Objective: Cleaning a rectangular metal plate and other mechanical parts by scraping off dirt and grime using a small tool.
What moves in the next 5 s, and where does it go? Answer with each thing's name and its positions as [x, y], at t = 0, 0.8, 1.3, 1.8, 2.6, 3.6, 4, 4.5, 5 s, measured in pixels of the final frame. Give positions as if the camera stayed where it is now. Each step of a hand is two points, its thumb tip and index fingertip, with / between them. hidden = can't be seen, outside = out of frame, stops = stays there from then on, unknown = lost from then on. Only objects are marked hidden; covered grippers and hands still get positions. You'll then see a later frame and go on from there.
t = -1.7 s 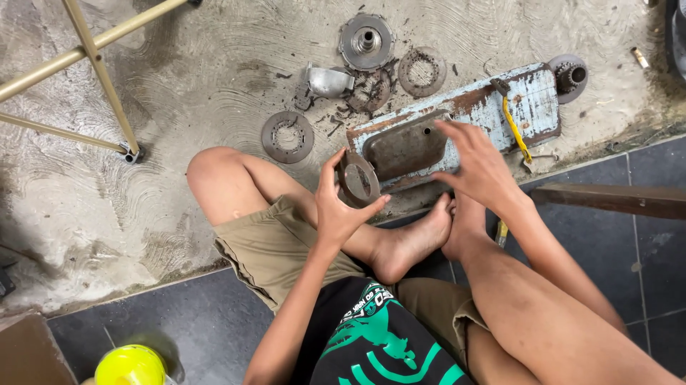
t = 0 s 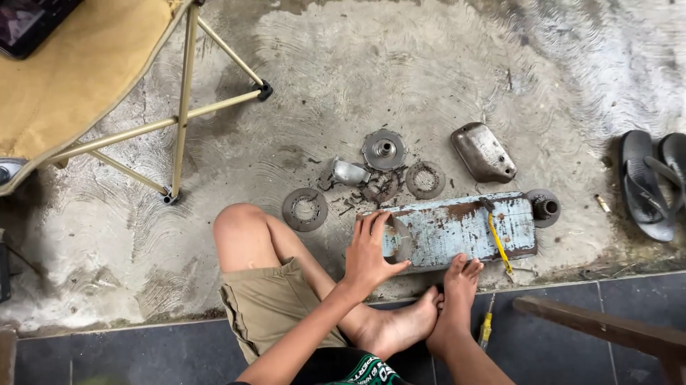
flat metal ring plate: [394, 240] [397, 248] [403, 248] [407, 236] [415, 234] stops
left hand: [405, 262]/[387, 212] [412, 274]/[387, 220] [413, 273]/[394, 221] [416, 257]/[405, 210] [330, 173]/[307, 142] outside [76, 7]/outside [44, 13]/outside [243, 240]/[219, 216]
right hand: [465, 255]/[455, 266] [480, 250]/[487, 252] [476, 256]/[479, 258] [476, 248]/[475, 254] [549, 248]/[592, 233] [533, 248]/[524, 248] [535, 249]/[530, 248] [535, 246]/[527, 246] [530, 272]/[568, 248]

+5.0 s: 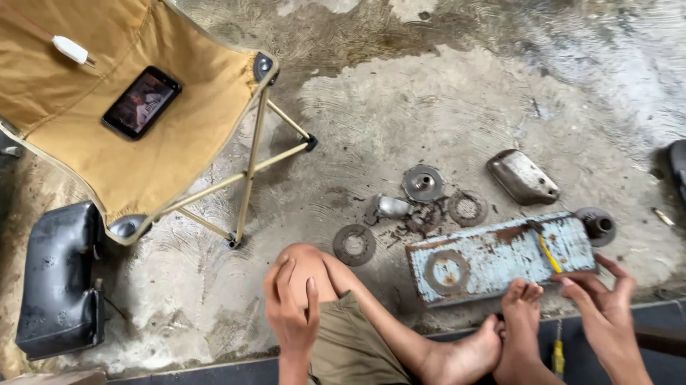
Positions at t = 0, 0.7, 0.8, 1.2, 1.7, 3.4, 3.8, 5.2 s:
flat metal ring plate: [447, 272] [447, 272] [447, 272] [447, 272] [447, 272] [447, 272] [447, 272] [462, 288]
left hand: [307, 280]/[289, 261] [375, 237]/[405, 224] [451, 260]/[486, 258] [584, 333]/[594, 323] [644, 369]/[662, 354] [437, 247]/[446, 251] [395, 218]/[400, 221] [457, 313]/[450, 274]
right hand: [572, 289]/[602, 261] outside/[619, 330] outside/[628, 329] [656, 270]/[683, 217] [678, 272]/[678, 239] [508, 370]/[497, 352] outside [521, 326]/[541, 312]

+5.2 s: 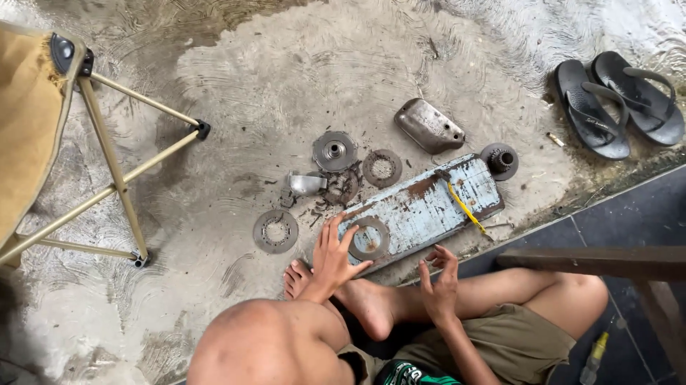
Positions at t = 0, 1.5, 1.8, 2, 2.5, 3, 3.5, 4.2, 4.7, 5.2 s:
yellow-handled wire brush: [462, 203] [462, 203] [462, 203] [455, 191] [450, 204] [432, 231] [407, 239] [363, 238] [368, 233] [355, 248]
left hand: [368, 262]/[355, 227] [297, 261]/[284, 249] [356, 260]/[348, 243] [349, 253]/[345, 245] [346, 249]/[345, 238] [368, 263]/[353, 238] [374, 270]/[357, 242] [369, 284]/[372, 269] [367, 280]/[370, 273] [366, 276]/[368, 271]
right hand: [422, 264]/[437, 247] [387, 322]/[390, 289] [444, 203]/[461, 183] [450, 199]/[472, 193] [455, 208]/[460, 208] [440, 247]/[439, 243] [420, 253]/[417, 237] [381, 251]/[370, 245] [384, 246]/[377, 238] [374, 259]/[364, 254]

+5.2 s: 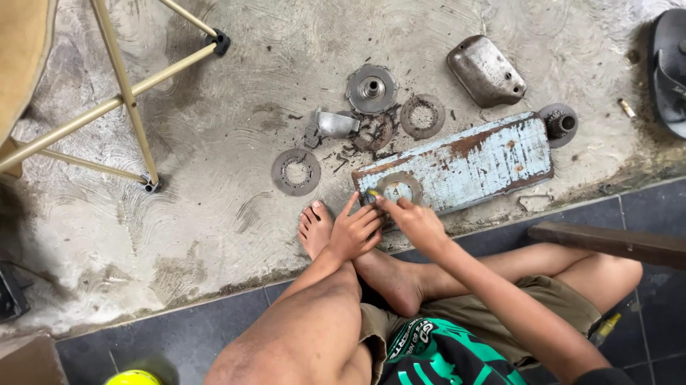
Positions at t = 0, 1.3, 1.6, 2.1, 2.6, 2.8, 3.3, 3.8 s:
yellow-handled wire brush: [382, 200] [473, 204] [473, 193] [444, 164] [423, 156] [416, 157] [417, 151] [419, 146]
left hand: [381, 225]/[383, 220] [393, 224]/[367, 204] [377, 231]/[370, 207] [397, 214]/[393, 203] [398, 209]/[396, 206] [395, 209]/[390, 211] [398, 230]/[393, 208] [329, 208]/[320, 210]
right hand: [392, 209]/[381, 202] [435, 189]/[446, 197] [433, 182]/[454, 178] [395, 177]/[415, 172] [388, 195]/[398, 185] [382, 194]/[390, 187] [384, 180]/[392, 173] [378, 182]/[392, 171]

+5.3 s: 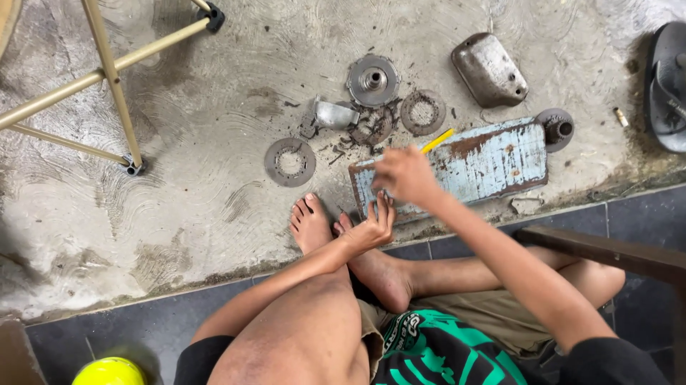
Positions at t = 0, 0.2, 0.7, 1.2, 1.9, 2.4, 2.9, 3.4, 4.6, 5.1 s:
yellow-handled wire brush: [423, 151] [421, 152] [440, 139] [441, 140] [430, 151] [435, 160] [437, 172] [441, 188] [467, 176] [419, 159]
left hand: [382, 213]/[384, 199] [317, 199]/[307, 197] [348, 215]/[332, 194] [364, 212]/[376, 204] [357, 211]/[354, 199] [336, 204]/[328, 199] [372, 206]/[382, 200] [407, 210]/[400, 192] [374, 222]/[376, 203] [381, 235]/[392, 211]
right hand: [372, 186]/[382, 176] [374, 184]/[385, 176] [379, 168]/[393, 160] [391, 173]/[404, 157] [426, 167]/[414, 165] [408, 178]/[403, 174] [425, 176]/[420, 165] [424, 187]/[427, 184] [422, 181]/[437, 173] [370, 184]/[385, 176]

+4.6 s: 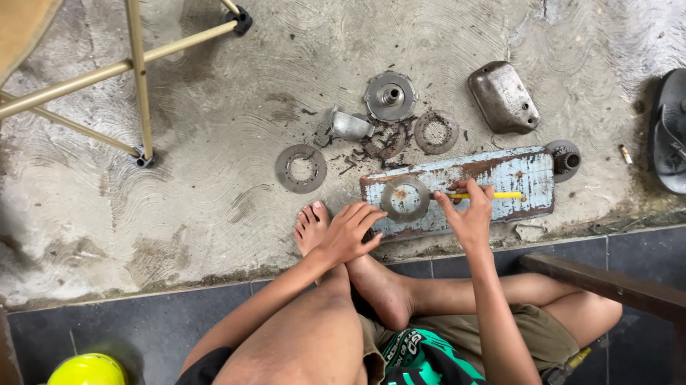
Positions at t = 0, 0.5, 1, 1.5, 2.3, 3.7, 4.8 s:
flat metal ring plate: [405, 199] [400, 205] [401, 200] [387, 207] [394, 200] [392, 205] [392, 199]
yellow-handled wire brush: [478, 196] [434, 174] [441, 164] [420, 170] [442, 166] [426, 169] [427, 166]
left hand: [382, 231]/[386, 212] [388, 244]/[401, 222] [382, 245]/[397, 222] [378, 240]/[391, 220] [376, 241]/[390, 221] [374, 238]/[390, 219] [373, 235]/[386, 218]
right hand: [433, 195]/[449, 190] [383, 192]/[398, 186] [378, 197]/[394, 188] [372, 188]/[390, 180] [380, 184]/[397, 180] [372, 187]/[391, 184] [369, 186]/[386, 182]

